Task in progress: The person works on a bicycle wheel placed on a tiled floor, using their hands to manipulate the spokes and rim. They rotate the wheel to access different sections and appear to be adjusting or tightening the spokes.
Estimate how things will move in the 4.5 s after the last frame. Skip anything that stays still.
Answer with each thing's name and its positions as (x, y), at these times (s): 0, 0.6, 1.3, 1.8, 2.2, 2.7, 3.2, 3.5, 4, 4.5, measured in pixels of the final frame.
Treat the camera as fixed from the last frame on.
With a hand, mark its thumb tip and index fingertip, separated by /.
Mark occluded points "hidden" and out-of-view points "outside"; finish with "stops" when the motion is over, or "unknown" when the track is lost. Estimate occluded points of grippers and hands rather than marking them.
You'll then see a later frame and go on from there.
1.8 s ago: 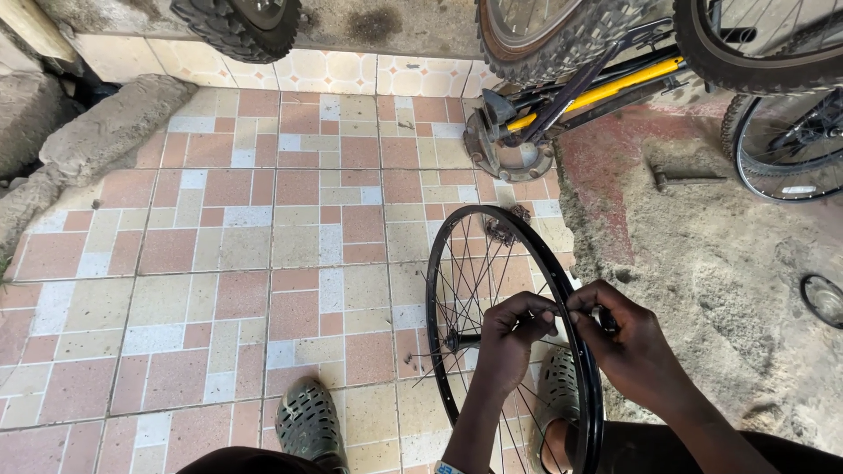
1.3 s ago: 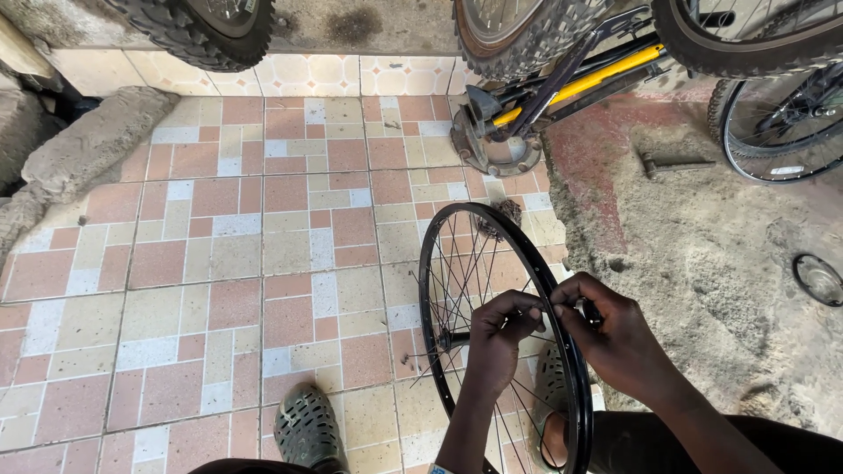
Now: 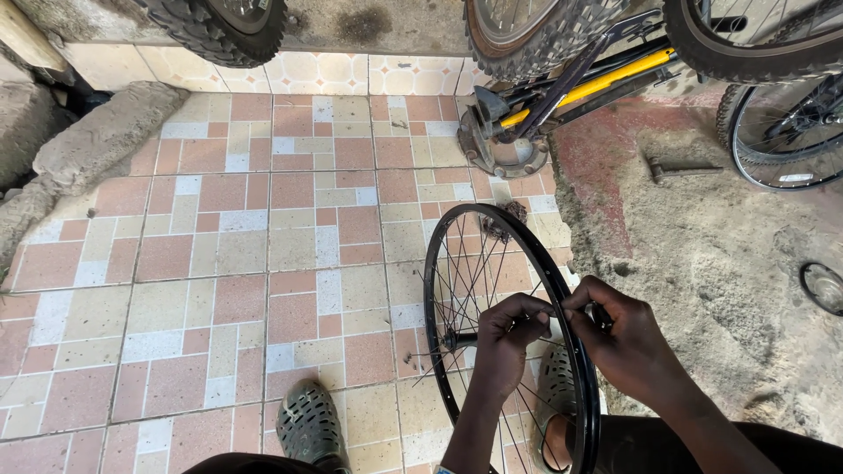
black spoked bicycle wheel without tire: (511, 346) (520, 346) (524, 348) (519, 347) (519, 345) (519, 340) (518, 341) (520, 343) (528, 346) (535, 348)
left hand: (548, 317)/(552, 315) (552, 319)/(548, 319) (536, 315)/(532, 318) (533, 314)/(526, 310) (533, 313)/(531, 322) (533, 310)/(522, 310) (526, 325)/(519, 316) (530, 329)/(532, 330) (540, 323)/(535, 327) (543, 331)/(537, 328)
right hand: (571, 314)/(565, 318) (580, 317)/(576, 309) (560, 314)/(549, 316) (556, 321)/(545, 321) (550, 323)/(549, 329) (558, 319)/(546, 316) (549, 320)/(544, 321) (545, 324)/(544, 330) (556, 328)/(559, 334) (561, 330)/(556, 330)

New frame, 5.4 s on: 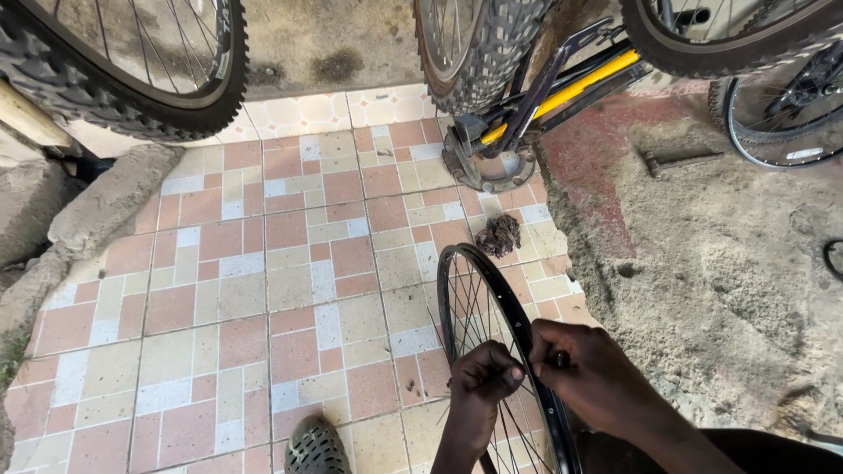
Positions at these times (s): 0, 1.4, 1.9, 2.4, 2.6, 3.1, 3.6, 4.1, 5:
right hand: (539, 372)/(541, 377) (524, 366)/(531, 359) (517, 357)/(534, 362) (521, 369)/(540, 369) (524, 371)/(544, 369) (519, 357)/(528, 356) (534, 360)/(543, 359) (539, 370)/(553, 367) (527, 362)/(537, 364)

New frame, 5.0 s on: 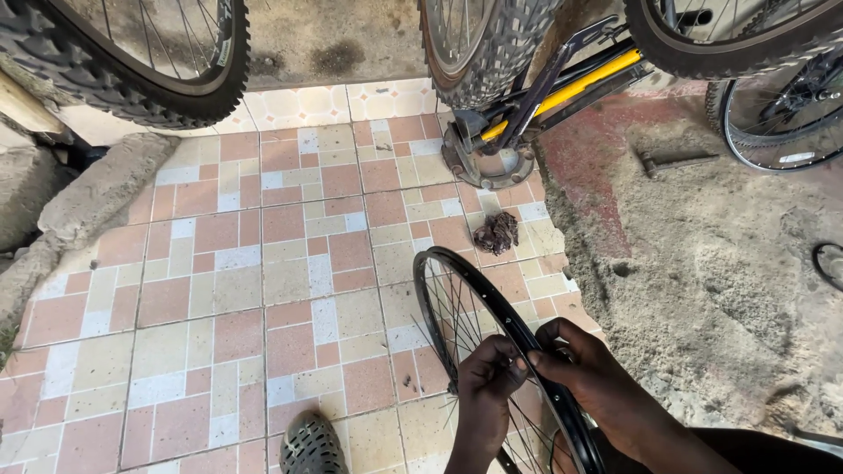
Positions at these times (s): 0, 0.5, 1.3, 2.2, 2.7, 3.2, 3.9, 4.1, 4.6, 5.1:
right hand: (528, 357)/(538, 359) (528, 351)/(534, 356) (534, 349)/(532, 351) (541, 365)/(545, 360) (543, 368)/(542, 361) (530, 349)/(536, 352) (533, 354)/(561, 373) (530, 353)/(542, 368) (532, 355)/(555, 370) (534, 355)/(555, 370)

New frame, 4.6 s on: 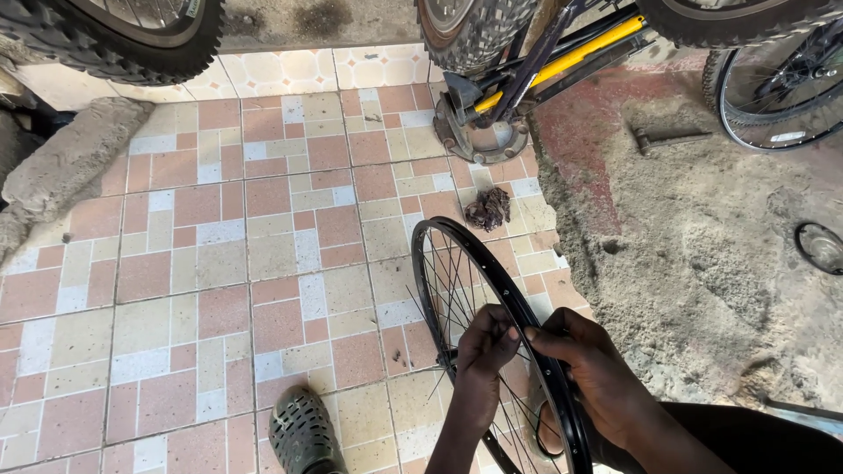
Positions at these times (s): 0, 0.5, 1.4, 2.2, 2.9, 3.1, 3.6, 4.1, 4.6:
left hand: (518, 331)/(512, 332) (517, 327)/(515, 342) (514, 330)/(510, 332) (513, 336)/(516, 332) (527, 345)/(518, 355) (534, 346)/(523, 357) (533, 338)/(528, 340) (492, 348)/(504, 348) (544, 415)/(535, 411)
right hand: (525, 330)/(547, 346) (527, 330)/(547, 346) (535, 323)/(543, 340) (541, 326)/(539, 329) (549, 341)/(551, 350) (555, 345)/(547, 343) (569, 330)/(565, 316) (548, 309)/(533, 330) (547, 280)/(529, 296)

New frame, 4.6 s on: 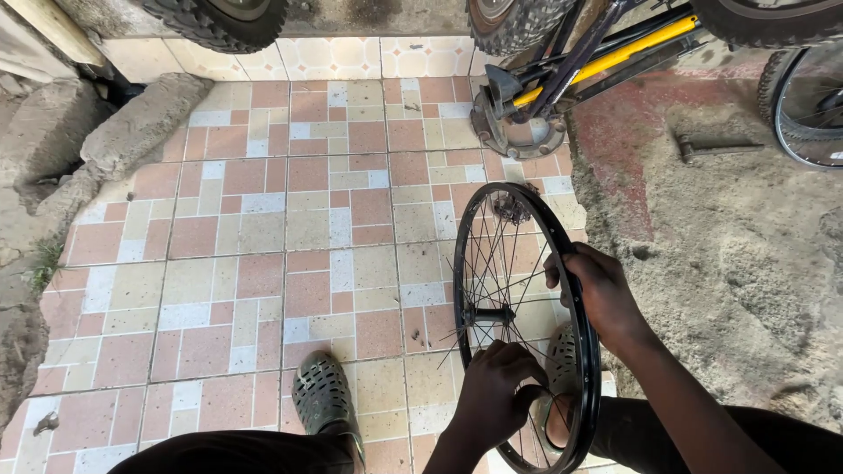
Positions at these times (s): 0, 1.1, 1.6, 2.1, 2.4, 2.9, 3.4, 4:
black spoked bicycle wheel without tire: (524, 327) (528, 304) (527, 302) (531, 300) (532, 298) (535, 295) (528, 294) (525, 291)
left hand: (551, 388)/(542, 384) (468, 326)/(455, 293) (452, 277)/(443, 274) (516, 317)/(524, 317) (510, 304)/(519, 303) (540, 316)/(551, 315) (552, 322)/(563, 299) (547, 304)/(565, 306)
right hand: (566, 259)/(547, 273) (550, 228)/(533, 241) (544, 226)/(519, 228) (545, 222)/(526, 230) (545, 220)/(525, 231) (549, 223)/(524, 222) (535, 233)/(509, 226) (526, 230)/(516, 231)

